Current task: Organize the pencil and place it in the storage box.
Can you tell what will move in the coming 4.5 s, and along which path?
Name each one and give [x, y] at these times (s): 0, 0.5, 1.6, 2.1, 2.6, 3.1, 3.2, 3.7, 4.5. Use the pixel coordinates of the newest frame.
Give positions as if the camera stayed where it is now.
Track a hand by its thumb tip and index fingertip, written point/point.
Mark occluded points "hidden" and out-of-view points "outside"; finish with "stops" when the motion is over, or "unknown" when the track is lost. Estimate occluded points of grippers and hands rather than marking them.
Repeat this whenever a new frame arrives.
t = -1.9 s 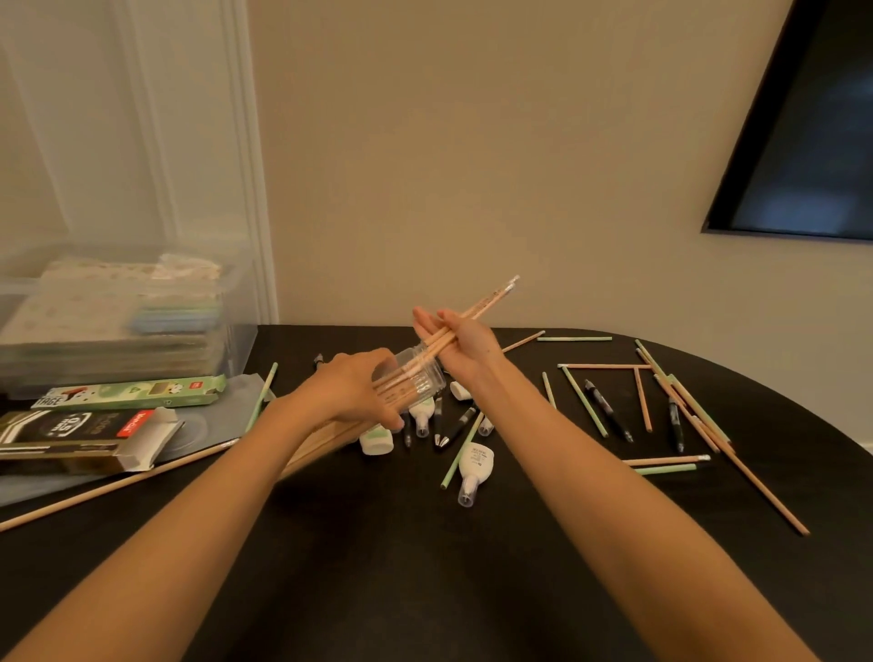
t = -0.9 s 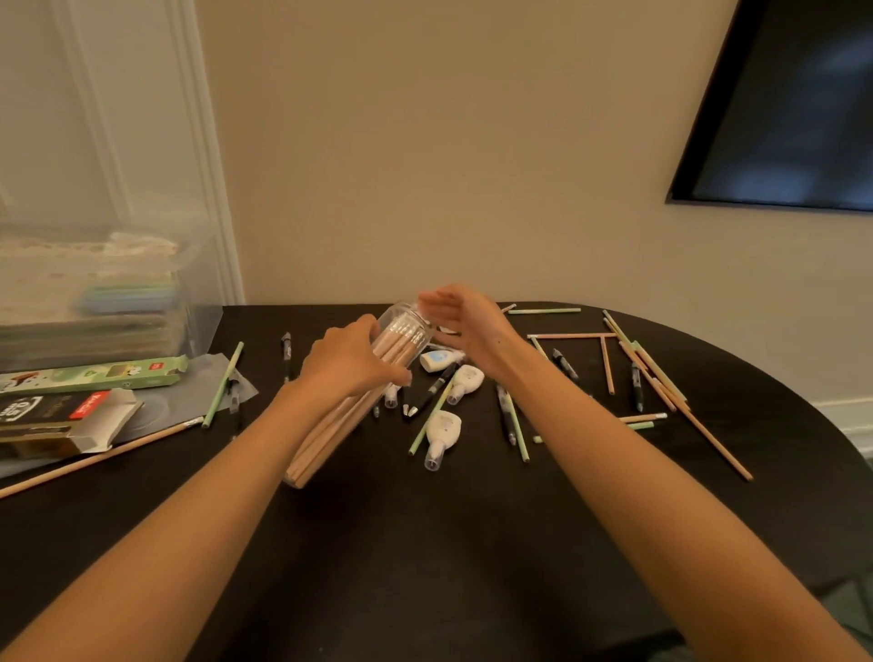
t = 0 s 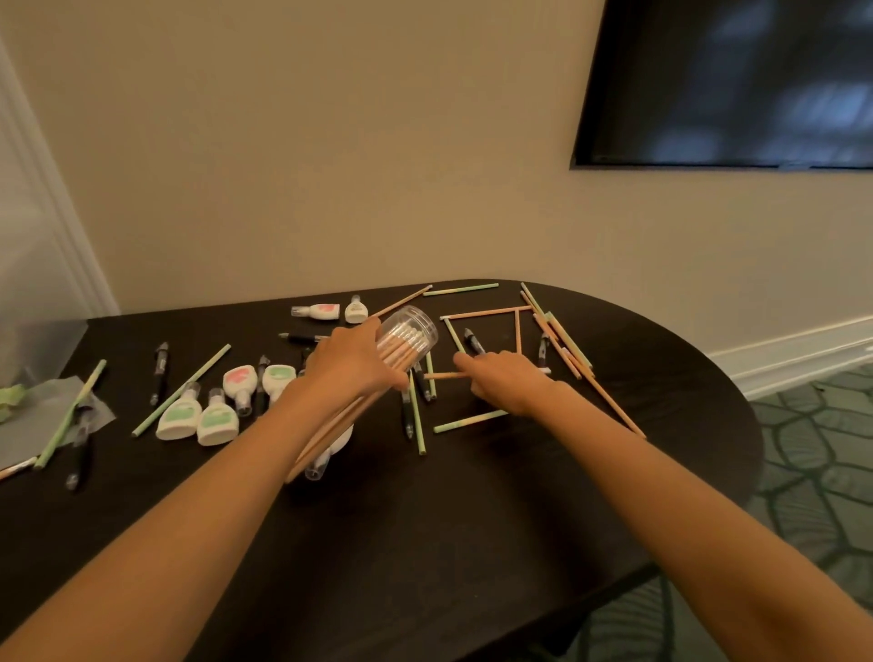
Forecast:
clear plastic pencil tube: [362, 393] [432, 379] [452, 351] [436, 345] [393, 351] [350, 377] [342, 380] [304, 392] [344, 372]
bunch of wooden pencils: [475, 374] [600, 349] [563, 326] [546, 304] [504, 270] [423, 293] [410, 292] [322, 310] hidden
left hand: [410, 378]/[382, 328] [477, 372]/[451, 331] [493, 343]/[468, 306] [476, 335]/[454, 305] [435, 351]/[424, 317] [403, 376]/[399, 331] [396, 376]/[391, 327] [361, 363]/[331, 320] [394, 348]/[365, 306]
right hand: [469, 379]/[459, 368] [573, 358]/[555, 344] [556, 348]/[562, 343] [530, 314]/[529, 319] [508, 272]/[499, 271] [451, 280]/[445, 278] [437, 278]/[428, 276] [381, 267]/[380, 266] [447, 281]/[421, 293]

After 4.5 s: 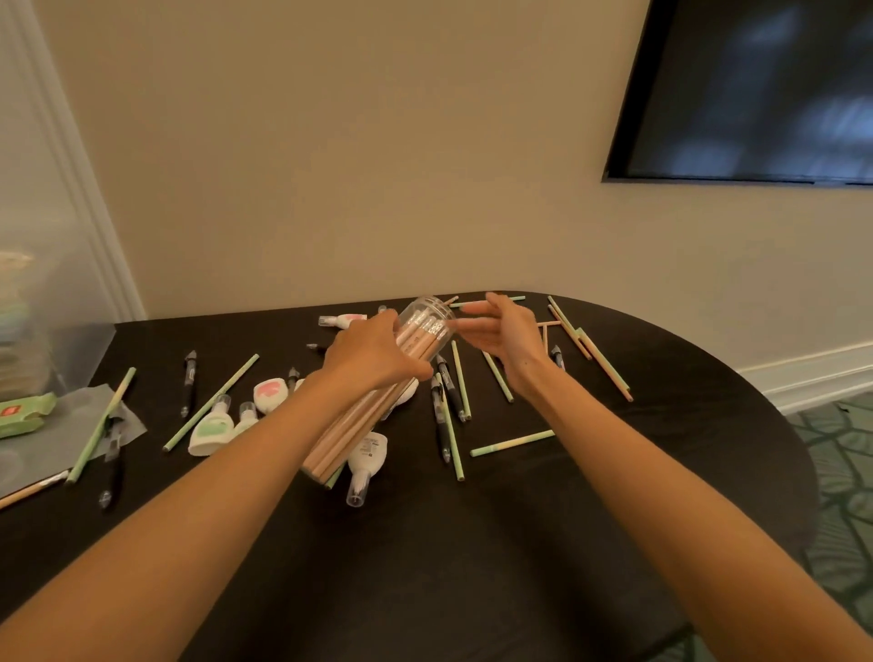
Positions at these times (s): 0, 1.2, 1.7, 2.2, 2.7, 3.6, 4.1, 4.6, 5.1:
clear plastic pencil tube: [379, 390] [403, 332] [387, 333] [337, 372] [263, 417] [70, 481] outside [9, 446] [160, 428]
pair of wooden pencils: [539, 336] [491, 321] [502, 308] [457, 297] [406, 312] hidden hidden hidden hidden
wooden pencil: [30, 490] [30, 490] [30, 490] [30, 490] [30, 490] [30, 490] [92, 495] [182, 415] [379, 320]
left hand: [432, 368]/[401, 323] [439, 318]/[416, 293] [425, 319]/[401, 291] [388, 361]/[367, 315] [320, 423]/[311, 351] [145, 441]/[96, 390] [16, 433]/outside [79, 410]/[22, 363] [215, 416]/[183, 368]
right hand: [487, 299]/[460, 310] [504, 336]/[483, 316] [477, 308]/[478, 301] [466, 278]/[463, 283] [413, 300]/[408, 303] [205, 388]/[193, 395] [55, 474]/[62, 457] [162, 371]/[155, 373] [412, 321]/[405, 317]

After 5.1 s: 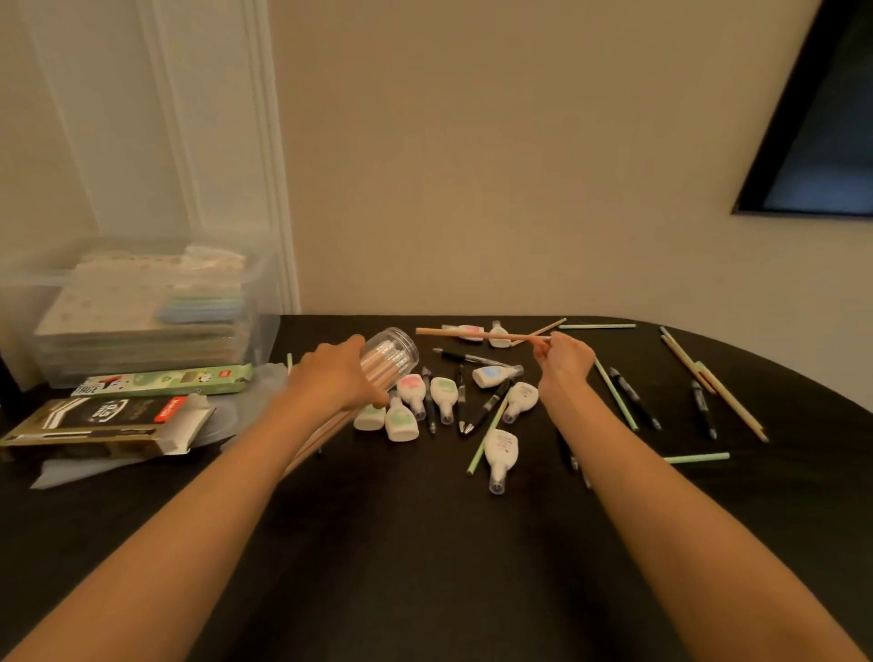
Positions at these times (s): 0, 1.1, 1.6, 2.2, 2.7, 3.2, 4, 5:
clear plastic pencil tube: [344, 401] [472, 373] [480, 340] [522, 346] [604, 378] [612, 384] [597, 364] [542, 394]
bunch of wooden pencils: [539, 332] [539, 332] [540, 336] [591, 305] [727, 404] [724, 388] [680, 362] [646, 354]
left hand: [386, 398]/[361, 355] [518, 364]/[492, 329] [512, 331]/[490, 309] [557, 338]/[534, 310] [649, 372]/[616, 337] [655, 378]/[625, 346] [636, 358]/[610, 329] [584, 409]/[573, 368]
right hand: [548, 336]/[540, 332] [554, 322]/[532, 330] [536, 327]/[545, 336] [591, 303]/[589, 317] [717, 395]/[733, 389] [721, 380]/[725, 391] [678, 367]/[685, 357] [644, 336]/[642, 332]

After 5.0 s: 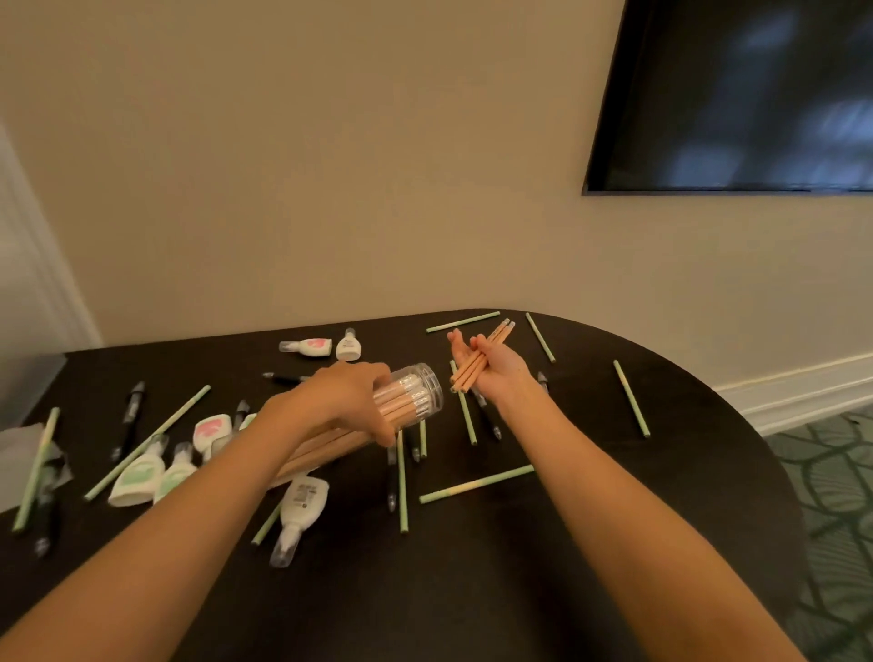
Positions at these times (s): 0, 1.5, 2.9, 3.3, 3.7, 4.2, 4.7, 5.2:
clear plastic pencil tube: [352, 424] [264, 478] [292, 461] [299, 464] [292, 456] [241, 481] [180, 493] outside
bunch of wooden pencils: [482, 355] [345, 361] hidden hidden hidden hidden hidden hidden
green pencil: [402, 475] [402, 475] [402, 475] [400, 469] [442, 394] [428, 424] [423, 449] [401, 436]
left hand: [395, 436]/[394, 385] [325, 452]/[295, 394] [347, 434]/[312, 395] [355, 436]/[318, 395] [346, 429]/[311, 391] [291, 465]/[264, 407] [234, 478]/[205, 421] [39, 504]/outside
right hand: [472, 338]/[467, 335] [313, 360]/[312, 373] [409, 448]/[418, 455] [388, 460]/[403, 453] [433, 387]/[433, 401] [425, 424]/[436, 408] [414, 413]/[423, 398] [173, 446]/[169, 450]

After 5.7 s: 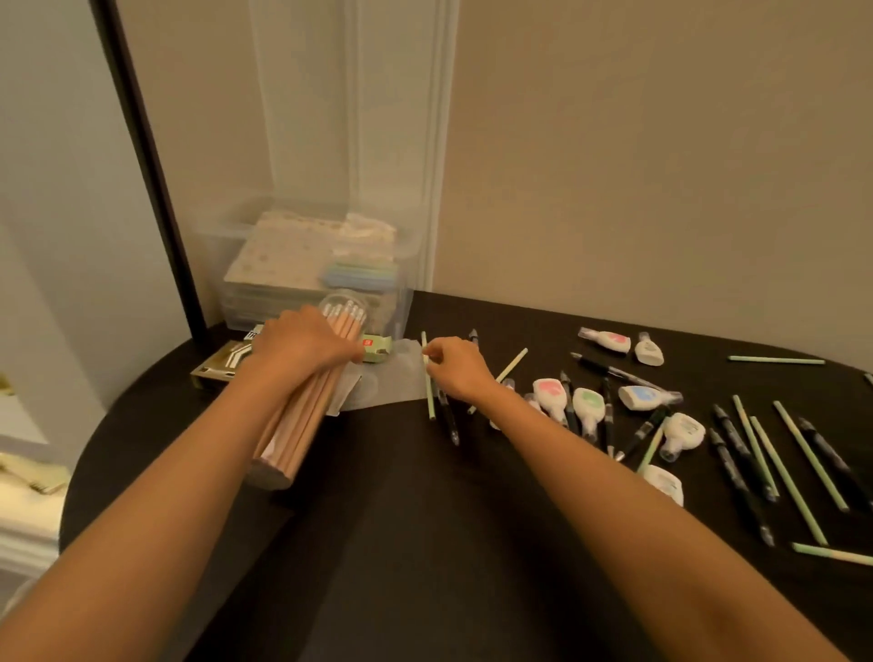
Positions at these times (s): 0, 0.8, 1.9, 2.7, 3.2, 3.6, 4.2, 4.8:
clear plastic pencil tube: [308, 389] [296, 380] [429, 401] [462, 411] [464, 412] [480, 409] [489, 383] [446, 264]
translucent round lid: hidden [383, 372] [545, 359] [599, 359] [589, 379] [592, 381] [591, 356] [543, 263]
left hand: [366, 349]/[314, 324] [345, 354]/[313, 323] [499, 413]/[500, 363] [535, 426]/[538, 372] [536, 432]/[543, 382] [550, 433]/[552, 379] [549, 411]/[549, 345] [500, 275]/[511, 227]
right hand: [431, 362]/[421, 349] [374, 384]/[383, 350] [545, 379]/[524, 338] [594, 376]/[578, 336] [593, 404]/[570, 358] [587, 337]/[572, 401] [606, 313]/[568, 346] [541, 223]/[518, 253]

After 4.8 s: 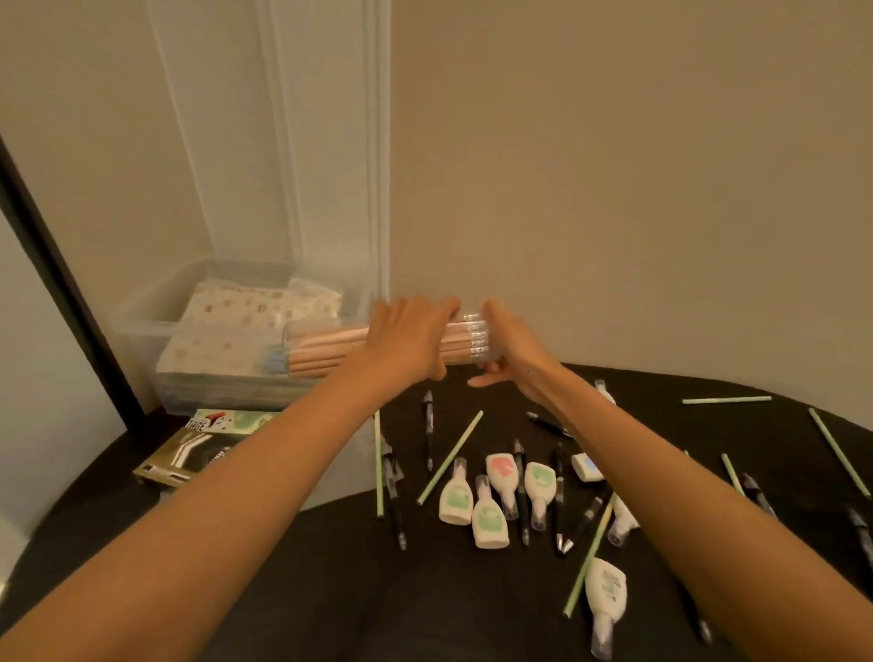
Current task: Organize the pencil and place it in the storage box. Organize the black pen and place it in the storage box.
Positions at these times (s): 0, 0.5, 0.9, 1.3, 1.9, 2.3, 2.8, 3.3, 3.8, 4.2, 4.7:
clear plastic pencil tube: [387, 345] [306, 247] [276, 268] stops
translucent round lid: [487, 340] [384, 254] [340, 272] stops
black and gold pen box: [211, 464] [211, 464] [211, 464] [211, 464] [211, 464] [216, 463] [301, 479] [378, 532] [354, 502] [302, 467] [353, 475]
black pen: [394, 502] [394, 502] [394, 502] [394, 502] [394, 502] [394, 502] [394, 502] [394, 502] [394, 502] [396, 481] [522, 470]
left hand: [441, 362]/[451, 308] [290, 242]/[306, 209] [263, 261]/[278, 237] [258, 273]/[278, 231] [321, 359]/[341, 358] [257, 501]/[295, 440] [345, 508]/[368, 417] [460, 563]/[457, 450] [417, 501]/[381, 419] [378, 467]/[340, 399] [418, 494]/[417, 417]
right hand: [481, 305]/[461, 331] [364, 209]/[361, 237] [328, 239]/[323, 263] [337, 261]/[340, 264] [419, 330]/[412, 337] [376, 429]/[367, 435] [375, 473]/[365, 469] [459, 495]/[449, 484] [451, 454]/[424, 476] [391, 508]/[405, 491] [498, 483]/[489, 480]

